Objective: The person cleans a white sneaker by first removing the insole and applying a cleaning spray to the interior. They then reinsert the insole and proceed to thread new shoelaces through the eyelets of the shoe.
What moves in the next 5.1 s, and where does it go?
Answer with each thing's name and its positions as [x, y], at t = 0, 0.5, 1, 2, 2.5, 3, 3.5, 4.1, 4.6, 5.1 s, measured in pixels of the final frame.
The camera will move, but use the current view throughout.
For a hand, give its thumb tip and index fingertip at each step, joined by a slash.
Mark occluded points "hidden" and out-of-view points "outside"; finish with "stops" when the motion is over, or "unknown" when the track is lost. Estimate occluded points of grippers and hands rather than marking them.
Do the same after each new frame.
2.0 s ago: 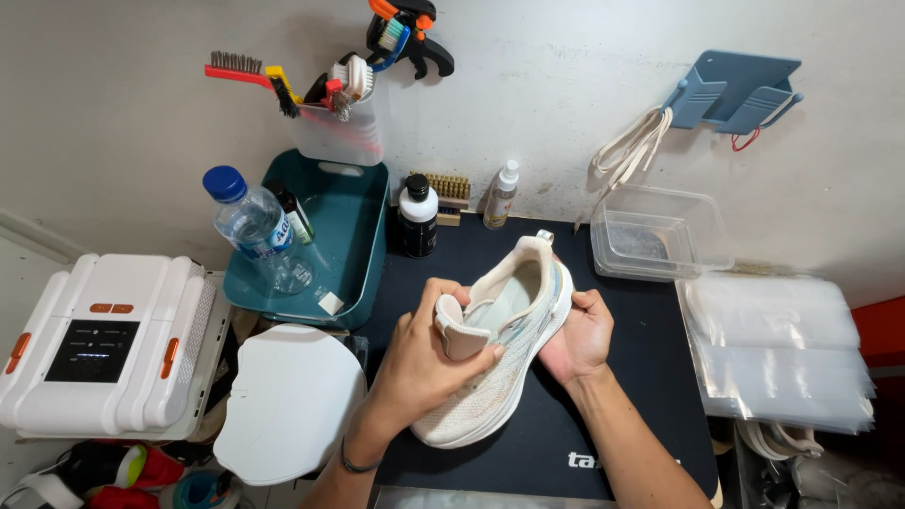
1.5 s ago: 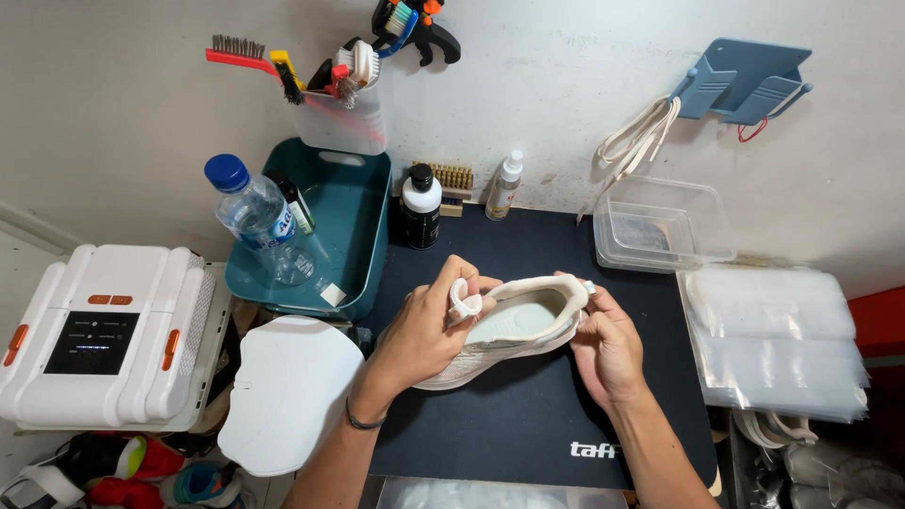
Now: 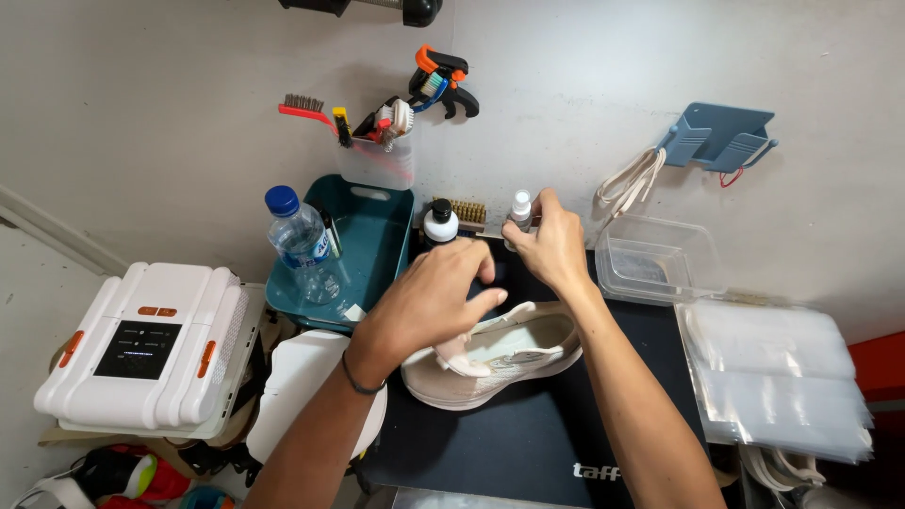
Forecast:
white sneaker: [491, 358] [491, 358] [491, 358] [491, 358] [512, 325] [520, 312] [499, 283] [514, 267] [528, 272] [527, 271]
small clear spray bottle: [518, 222] [574, 263] [612, 264] [591, 280] [634, 277] [662, 301] [712, 312] [654, 349] [587, 336] [573, 336]
clear spray bottle cap: [522, 199] [537, 204] [556, 209] hidden hidden hidden hidden hidden hidden hidden
left hand: [495, 296]/[486, 281] [583, 237]/[550, 243] [565, 204]/[529, 214] [555, 272]/[515, 278] [520, 259]/[532, 296] [514, 244]/[545, 279] [474, 227]/[499, 229] [484, 228]/[490, 253] [509, 242]/[493, 261] [500, 234]/[510, 260]
right hand: [507, 226]/[532, 220] [551, 260]/[557, 252] [597, 258]/[601, 251] [568, 309]/[587, 290] [579, 271]/[604, 258] [651, 277]/[654, 269] [723, 323]/[719, 301] [672, 346]/[665, 291] [577, 361]/[570, 284] [565, 356]/[558, 285]

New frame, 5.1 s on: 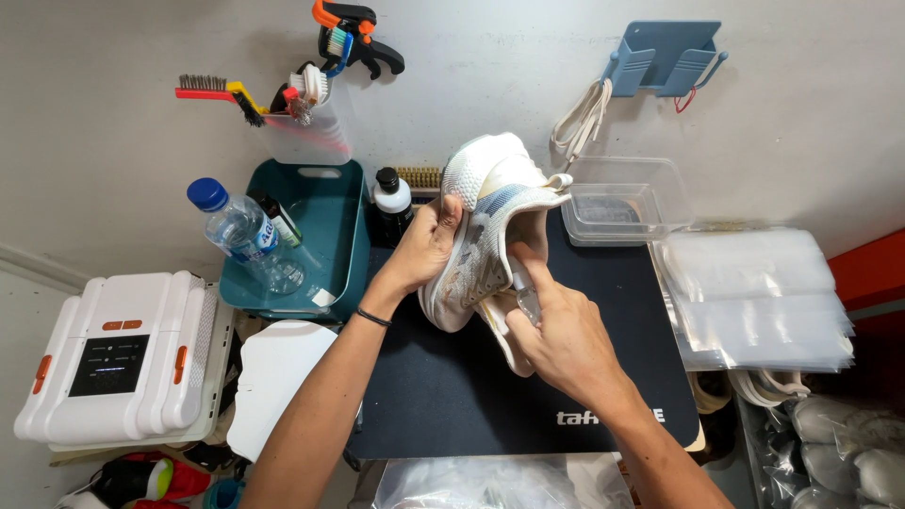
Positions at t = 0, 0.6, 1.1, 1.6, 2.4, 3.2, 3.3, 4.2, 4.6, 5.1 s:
white sneaker: [488, 233] [490, 236] [491, 236] [489, 239] [473, 292] [476, 328] stops
small clear spray bottle: [526, 297] [520, 302] [520, 300] [536, 293] [565, 279] [500, 211] [498, 209] [501, 202] [504, 195] [509, 198]
clear spray bottle cap: hidden hidden hidden hidden hidden [456, 226] [456, 226] [491, 173] [506, 174] [510, 173]
left hand: [452, 199]/[470, 225] [452, 199]/[472, 227] [455, 199]/[475, 227] [453, 198]/[477, 226] [471, 214]/[497, 265] [497, 284]/[479, 298] [495, 275]/[475, 285] [496, 175]/[482, 167] [519, 198]/[513, 168] [516, 196]/[514, 183]
right hand: [523, 318]/[511, 245] [511, 316]/[509, 248] [508, 313]/[510, 245] [524, 311]/[529, 235] [564, 273]/[555, 235] [487, 227]/[495, 195] [485, 226]/[491, 194] [481, 208]/[491, 178] [491, 214]/[498, 175] [492, 223]/[502, 177]

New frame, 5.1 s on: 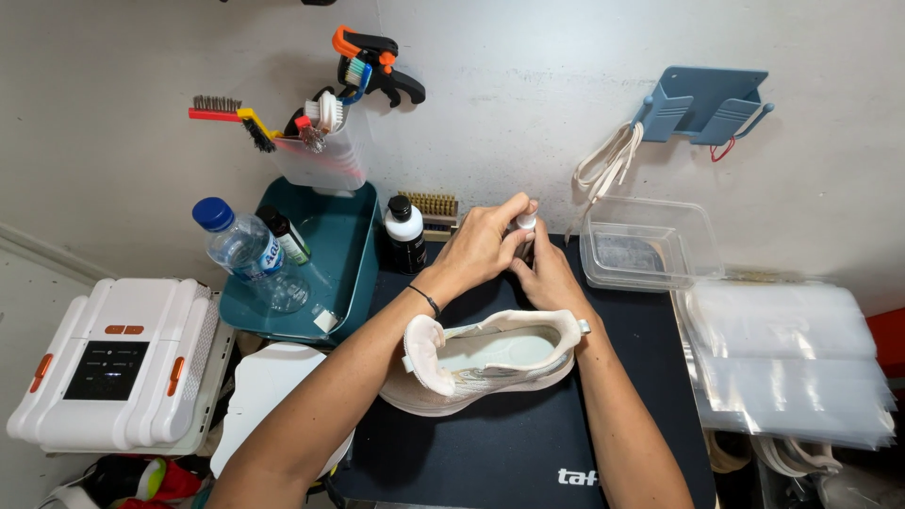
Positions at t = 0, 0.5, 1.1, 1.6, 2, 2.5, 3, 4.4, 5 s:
white sneaker: [481, 363] [481, 363] [481, 363] [481, 363] [487, 368] [489, 367] [493, 366] [483, 388] [487, 383]
small clear spray bottle: [525, 235] [506, 207] stops
clear spray bottle cap: [527, 212] [512, 182] stops
left hand: [533, 234]/[532, 221] [518, 205]/[505, 182] [500, 217]/[488, 201] [411, 420]/[409, 303] [450, 380]/[445, 335] [472, 374]/[478, 328] [483, 364]/[486, 308] [473, 326]/[473, 293] [462, 391]/[482, 382]
right hand: [505, 259]/[519, 212] [509, 267]/[516, 236] [515, 251]/[523, 273] [562, 285]/[522, 294] [524, 420]/[522, 334] [520, 415]/[518, 341] [518, 415]/[518, 346] [495, 482]/[516, 412] [507, 398]/[509, 386]

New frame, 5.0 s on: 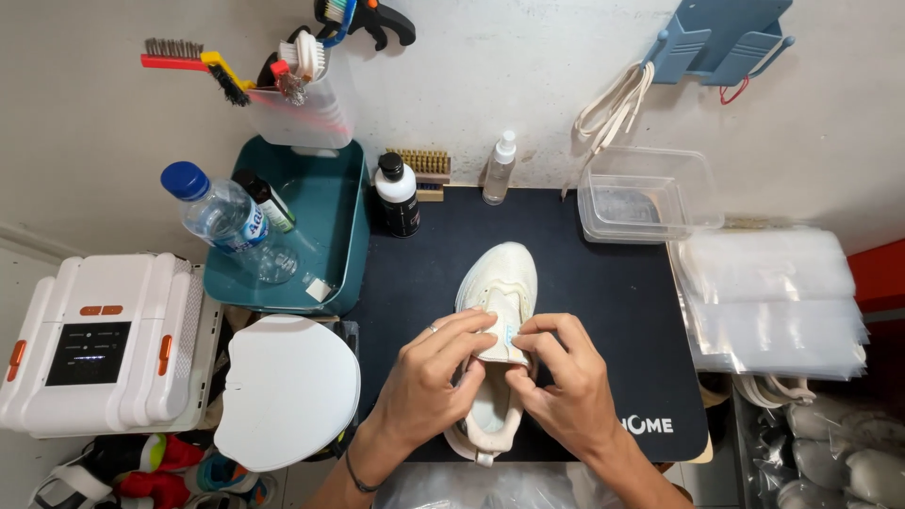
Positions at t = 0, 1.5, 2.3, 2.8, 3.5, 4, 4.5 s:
white shoelace: [612, 107] [623, 89] [591, 205] [568, 251] [540, 234] [567, 251] [569, 244]
left hand: [472, 354]/[492, 343] [569, 156]/[582, 108] [584, 201]/[595, 196] [549, 215]/[552, 213] [542, 195]/[546, 192] [509, 182]/[501, 172] [523, 199]/[497, 237]
right hand: [517, 357]/[519, 345] [686, 34]/[687, 33] [617, 195]/[606, 187] [622, 170]/[625, 182] [527, 246]/[535, 234] [607, 281]/[610, 310] [630, 249]/[619, 281]

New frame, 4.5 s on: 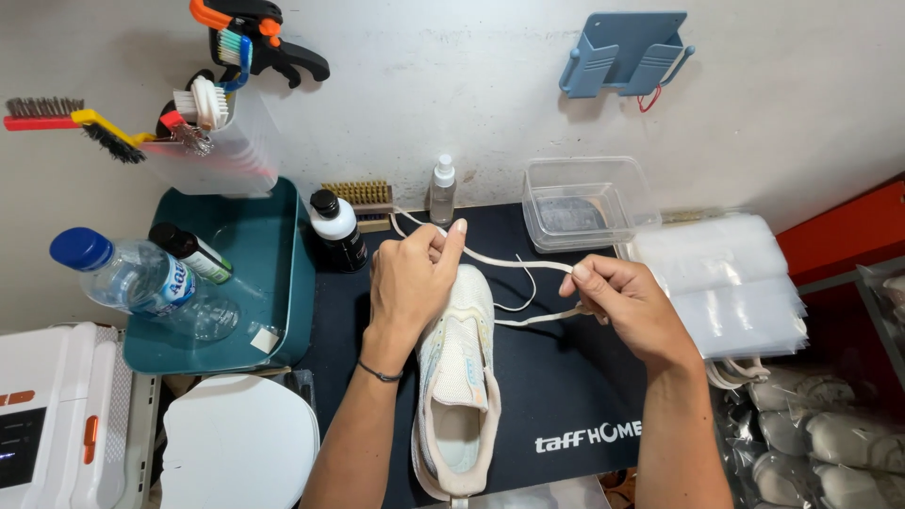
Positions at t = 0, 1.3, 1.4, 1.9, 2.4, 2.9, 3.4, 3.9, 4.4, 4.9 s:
white shoelace: [516, 266] [480, 255] [480, 255] [491, 246] [489, 273] [495, 287] [500, 285] [500, 291] [503, 287] [518, 327]
left hand: [463, 227]/[443, 268] [442, 221]/[443, 253] [440, 214]/[442, 251] [424, 209]/[434, 248] [473, 235]/[464, 265] [458, 275]/[450, 292] [471, 272]/[461, 289] [476, 275]/[466, 291] [470, 278]/[474, 283] [468, 285]/[474, 280]
right hand: [575, 266]/[568, 298] [509, 262]/[505, 290] [515, 257]/[503, 292] [544, 244]/[545, 285] [509, 258]/[510, 271] [523, 293]/[543, 308] [522, 288]/[541, 300] [513, 293]/[530, 294] [506, 297]/[515, 280] [483, 301]/[480, 269]

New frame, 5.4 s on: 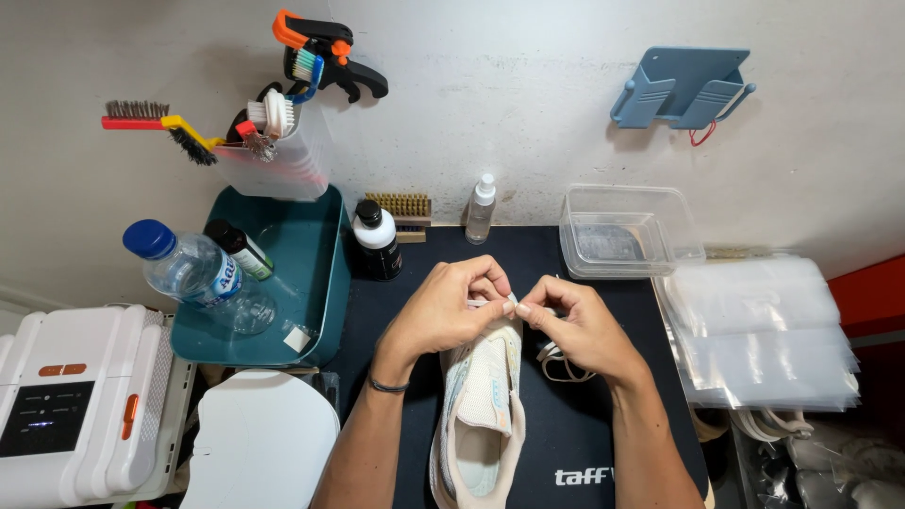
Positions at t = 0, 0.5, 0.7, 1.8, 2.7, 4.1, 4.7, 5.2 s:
white sneaker: [479, 394] [479, 394] [479, 394] [482, 402] [475, 379] [474, 382] [466, 382] [482, 380]
white shoelace: [554, 358] [555, 358] [555, 360] [559, 372] [583, 322] [584, 330] [455, 355] [496, 350]
left hand: [502, 307]/[507, 300] [495, 305]/[499, 296] [503, 307]/[501, 295] [461, 370]/[455, 367] [486, 370]/[483, 358] [462, 370]/[455, 375] [385, 386]/[383, 389] [459, 382]/[455, 378]
right hand: [520, 312]/[522, 317] [524, 318]/[527, 313] [516, 313]/[516, 311] [515, 301]/[511, 291] [515, 332]/[519, 341] [499, 362]/[508, 358] [519, 349]/[520, 347] [515, 356]/[521, 349]

